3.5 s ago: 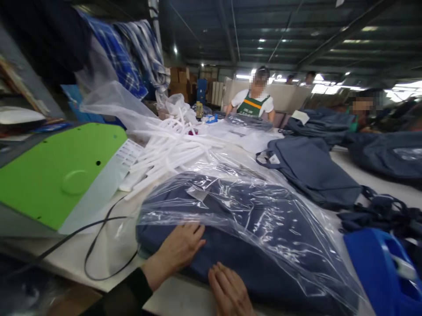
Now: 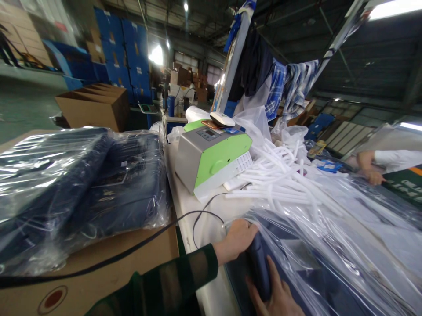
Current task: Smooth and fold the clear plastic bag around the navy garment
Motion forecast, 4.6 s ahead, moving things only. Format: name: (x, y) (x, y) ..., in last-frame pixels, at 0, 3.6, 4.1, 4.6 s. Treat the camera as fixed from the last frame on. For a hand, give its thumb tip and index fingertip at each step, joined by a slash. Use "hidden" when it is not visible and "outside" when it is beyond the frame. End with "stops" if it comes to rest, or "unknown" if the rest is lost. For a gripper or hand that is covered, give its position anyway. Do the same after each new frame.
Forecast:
clear plastic bag: (323, 268) (326, 273) (328, 275) hidden
left hand: (256, 227)/(252, 237) (271, 248)/(257, 242) (261, 249)/(249, 245) unknown

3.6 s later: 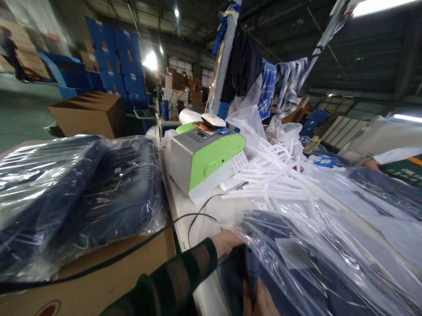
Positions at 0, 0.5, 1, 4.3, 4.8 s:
navy garment: (303, 283) (305, 285) hidden outside outside
clear plastic bag: (320, 269) (321, 271) hidden outside outside
left hand: (265, 248)/(252, 242) (256, 249)/(244, 245) unknown

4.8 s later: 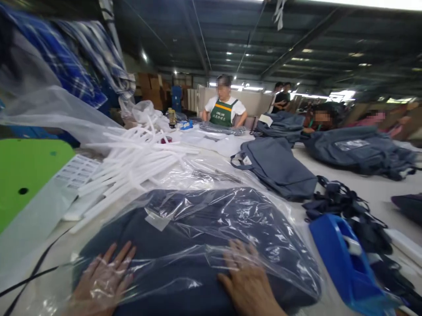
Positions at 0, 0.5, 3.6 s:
navy garment: (200, 248) (212, 250) (217, 226)
clear plastic bag: (204, 228) (215, 230) (223, 211)
right hand: (216, 275)/(221, 252) (249, 279)/(245, 257) (206, 300)/(196, 281)

